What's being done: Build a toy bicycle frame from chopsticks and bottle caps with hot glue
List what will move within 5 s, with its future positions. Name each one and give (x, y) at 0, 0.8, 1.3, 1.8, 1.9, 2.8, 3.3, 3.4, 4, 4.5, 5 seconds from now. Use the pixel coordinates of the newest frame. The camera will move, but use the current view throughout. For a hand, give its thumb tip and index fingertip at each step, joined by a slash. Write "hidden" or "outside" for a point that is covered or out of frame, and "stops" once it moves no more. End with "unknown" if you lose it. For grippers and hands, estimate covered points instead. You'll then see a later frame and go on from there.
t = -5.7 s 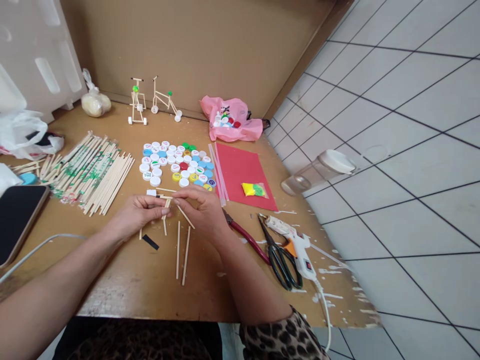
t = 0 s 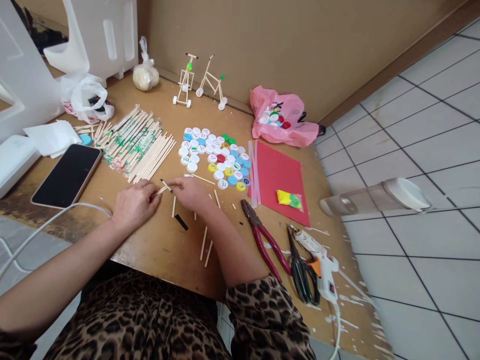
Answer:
U-shaped chopstick frame: (176, 203) (176, 203) (176, 203) (176, 203) (176, 203) (176, 203) (176, 203) (176, 203) (184, 198) stops
left hand: (157, 192)/(154, 196) (157, 192)/(154, 197) (156, 192)/(154, 198) (156, 192)/(156, 197) (157, 192)/(156, 196) (156, 191)/(155, 195) (149, 178)/(154, 180) (152, 175)/(157, 176) (167, 147)/(170, 146) (179, 178)/(179, 181) (176, 191)/(176, 197)
right hand: (174, 188)/(161, 184) (173, 188)/(160, 186) (174, 189)/(162, 187) (177, 186)/(164, 185) (176, 187)/(163, 187) (181, 186)/(170, 182) (197, 197)/(187, 196) (195, 196)/(186, 195) (193, 197)/(185, 194) (199, 193)/(191, 195) (198, 196)/(192, 198)

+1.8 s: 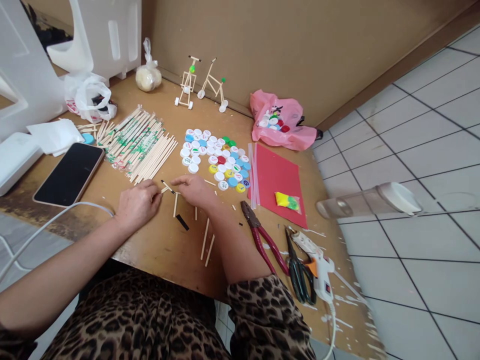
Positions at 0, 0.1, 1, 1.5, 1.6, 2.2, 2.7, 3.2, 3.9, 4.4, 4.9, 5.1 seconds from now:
U-shaped chopstick frame: (179, 200) (179, 200) (179, 200) (179, 200) (179, 200) (185, 198) (186, 199) (186, 199) (193, 204) (204, 194) (209, 185) (208, 176)
left hand: (158, 192)/(158, 197) (158, 192)/(157, 196) (158, 191)/(156, 195) (152, 178)/(157, 180) (156, 176)/(160, 176) (171, 148)/(174, 147) (181, 178)/(181, 182) (177, 191)/(178, 197) (185, 194)/(184, 201) (194, 188)/(193, 189) (198, 183)/(196, 177) (201, 186)/(195, 179)
right hand: (179, 187)/(166, 185) (178, 187)/(165, 188) (183, 186)/(172, 183) (199, 198)/(188, 196) (196, 197)/(187, 195) (194, 198)/(186, 195) (200, 194)/(192, 196) (199, 196)/(193, 199) (225, 185)/(231, 192) (219, 183)/(220, 198) (208, 189)/(210, 196) (207, 179)/(208, 186)

